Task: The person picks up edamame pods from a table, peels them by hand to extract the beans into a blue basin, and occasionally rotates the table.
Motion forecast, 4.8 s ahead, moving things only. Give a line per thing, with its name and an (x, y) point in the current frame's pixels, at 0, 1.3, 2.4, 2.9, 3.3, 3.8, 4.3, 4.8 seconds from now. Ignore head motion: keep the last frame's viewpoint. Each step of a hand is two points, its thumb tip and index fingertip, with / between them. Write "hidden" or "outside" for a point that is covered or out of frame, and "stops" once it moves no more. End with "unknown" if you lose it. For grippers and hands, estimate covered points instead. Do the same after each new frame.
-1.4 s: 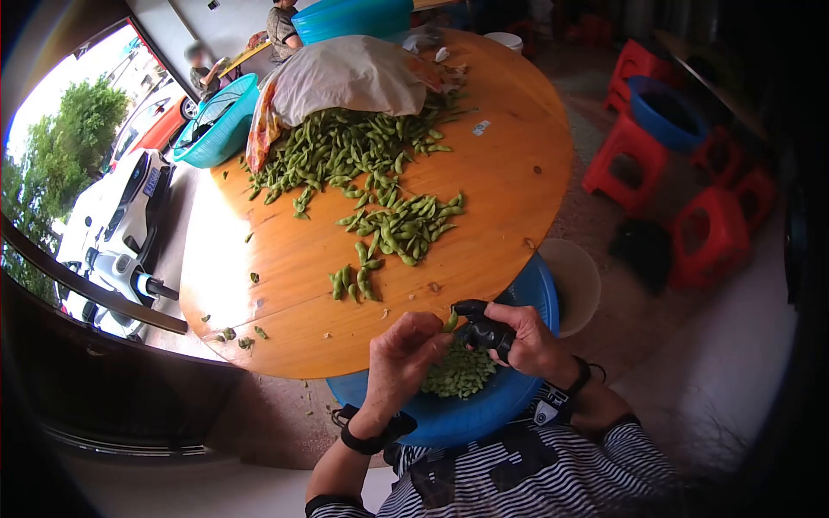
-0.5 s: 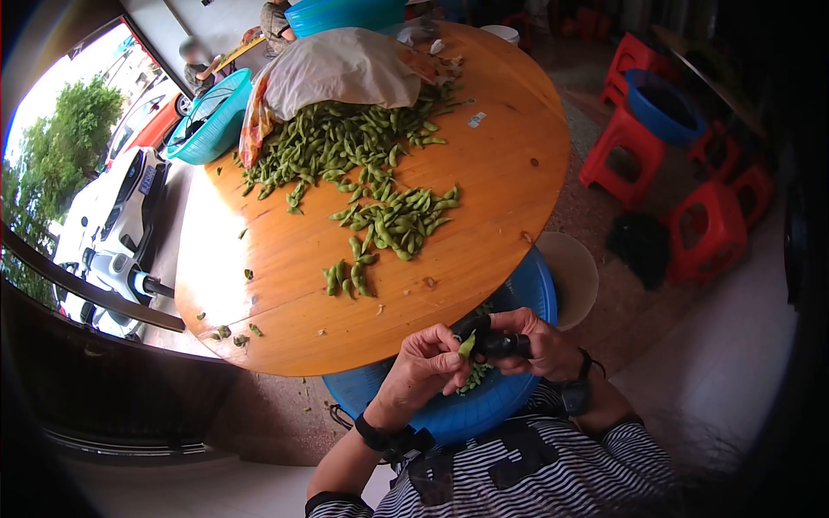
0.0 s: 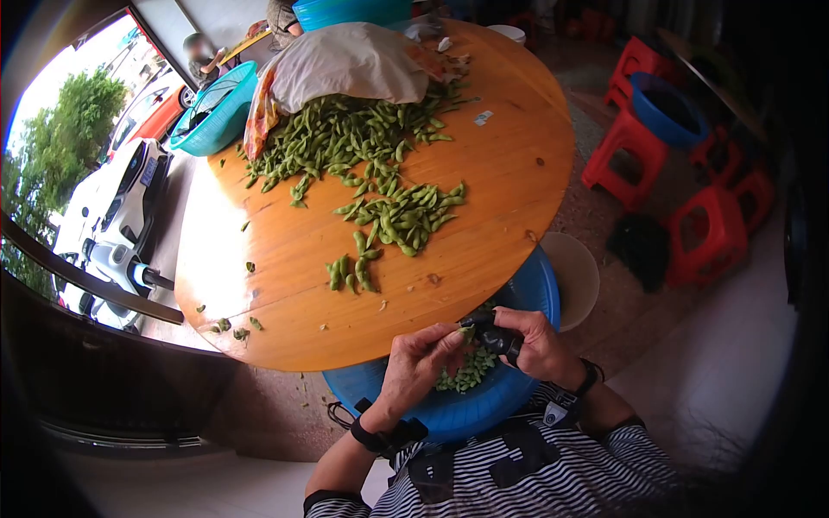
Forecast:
green edamame pod: hidden (340, 264) (463, 315) (475, 327) (496, 300) (525, 257) (547, 263) (530, 269)
left hand: (462, 336)/(466, 336) (364, 281)/(353, 282) (449, 330)/(445, 328) (458, 329)/(465, 339) (444, 284)/(454, 286) (449, 325)/(459, 299) (397, 346)/(362, 302) (238, 324)/(235, 298)
right hand: (512, 351)/(483, 336) (612, 286)/(602, 252) (502, 335)/(473, 339) (524, 310)/(481, 325) (530, 316)/(503, 310) (552, 278)/(531, 274) (574, 279)/(554, 279) (559, 279)/(537, 283)

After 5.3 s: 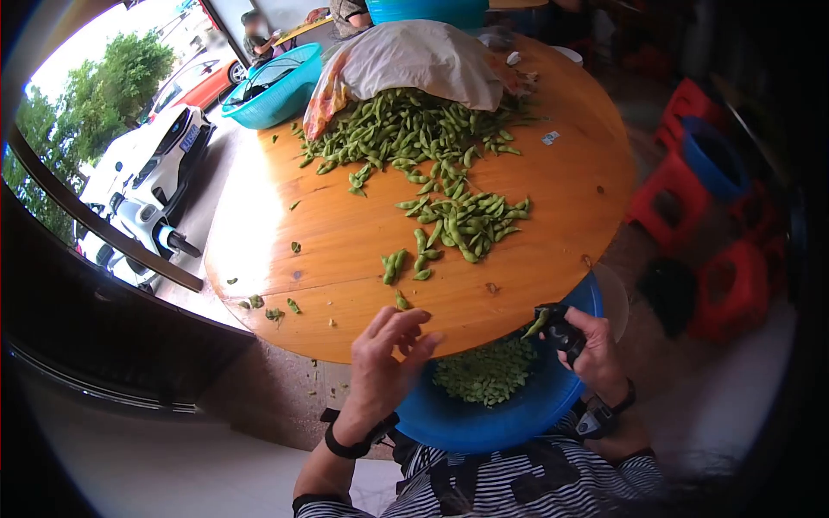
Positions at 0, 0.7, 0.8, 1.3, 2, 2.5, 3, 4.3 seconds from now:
green edamame pod: (536, 322) (522, 332) (522, 329) (534, 331) (536, 332) (545, 331) (540, 334) hidden
left hand: (432, 335)/(422, 317) (518, 338)/(516, 327) (515, 335)/(516, 326) (518, 337)/(522, 328) (528, 357)/(529, 347) (525, 358)/(532, 349) (516, 358)/(526, 348) (404, 302)/(394, 302)
right hand: (567, 340)/(545, 325) (561, 359)/(542, 335) (559, 357)/(541, 331) (572, 330)/(547, 317) (559, 353)/(542, 331) (568, 344)/(536, 336) (584, 349)/(539, 340) (643, 319)/(642, 298)

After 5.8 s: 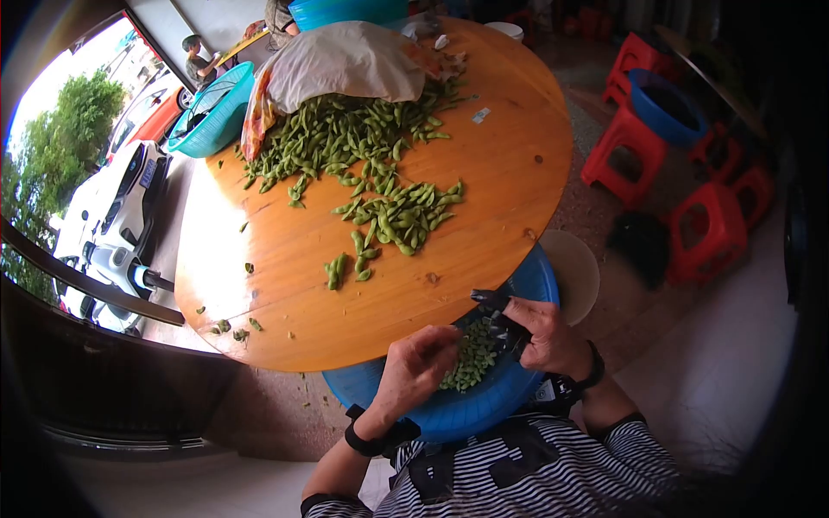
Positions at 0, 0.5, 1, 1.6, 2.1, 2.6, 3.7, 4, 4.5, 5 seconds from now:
green edamame pod: (364, 275) (364, 275) (361, 270) (456, 332) (462, 328) (475, 350) (475, 339) (477, 333) hidden hidden
green edamame pod: hidden hidden hidden hidden hidden hidden hidden hidden (369, 253) (424, 295)
left hand: (455, 351)/(455, 332) (470, 349)/(467, 323) (359, 275)/(356, 272) (453, 342)/(449, 333) (456, 337)/(447, 326) (469, 351)/(469, 324) (467, 347)/(467, 347) (469, 345)/(472, 335) (366, 264)/(368, 255) (419, 305)/(415, 296)
right hand: (523, 340)/(489, 309) (497, 337)/(486, 308) (604, 284)/(593, 250) (499, 353)/(471, 348) (508, 352)/(476, 346) (501, 348)/(477, 346) (510, 349)/(492, 328) (509, 343)/(495, 323) (609, 283)/(600, 245) (523, 332)/(486, 313)

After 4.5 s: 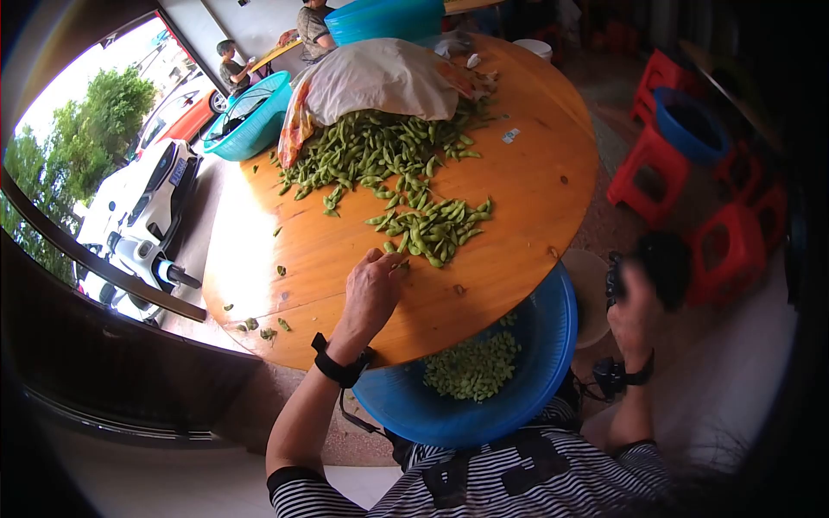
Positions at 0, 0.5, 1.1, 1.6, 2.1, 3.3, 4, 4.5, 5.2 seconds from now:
green edamame pod: (400, 263) (451, 305) (475, 334) (479, 359) (481, 365) (539, 319) hidden hidden hidden
green edamame pod: hidden hidden hidden hidden hidden hidden (378, 293) (445, 333) (476, 338)
left hand: (397, 273)/(399, 264) (446, 314)/(442, 305) (469, 343)/(466, 337) (474, 358)/(469, 344) (477, 366)/(474, 353) (441, 337)/(442, 329) (381, 302)/(375, 305) (433, 324)/(429, 318) (467, 348)/(469, 341)
right hand: (624, 302)/(617, 264) (540, 343)/(507, 324) (518, 362)/(488, 355) (533, 355)/(482, 356) (525, 374)/(498, 359) (562, 323)/(552, 302) (521, 342)/(494, 321) (516, 337)/(489, 333) (518, 364)/(487, 347)

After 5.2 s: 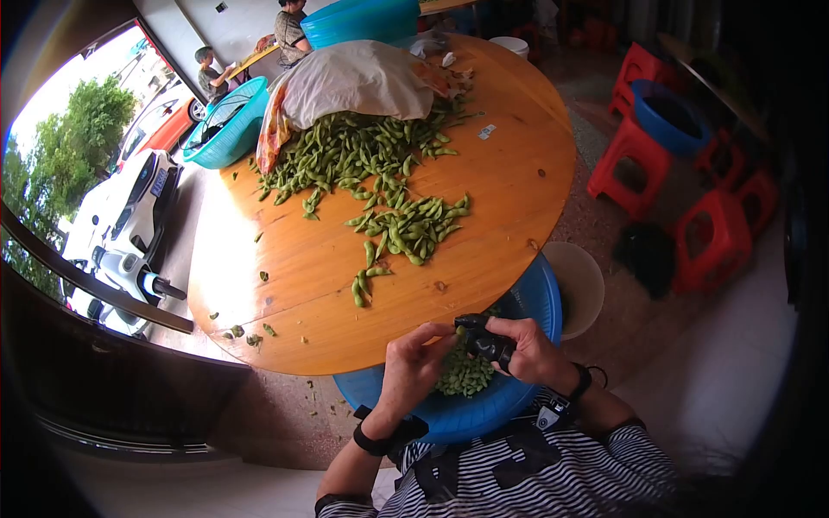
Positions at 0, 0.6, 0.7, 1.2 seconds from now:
green edamame pod: (460, 333) (471, 348) (473, 342) (470, 348)
left hand: (451, 343)/(453, 336) (465, 344)/(466, 346) (473, 346)/(470, 346) (459, 342)/(462, 346)

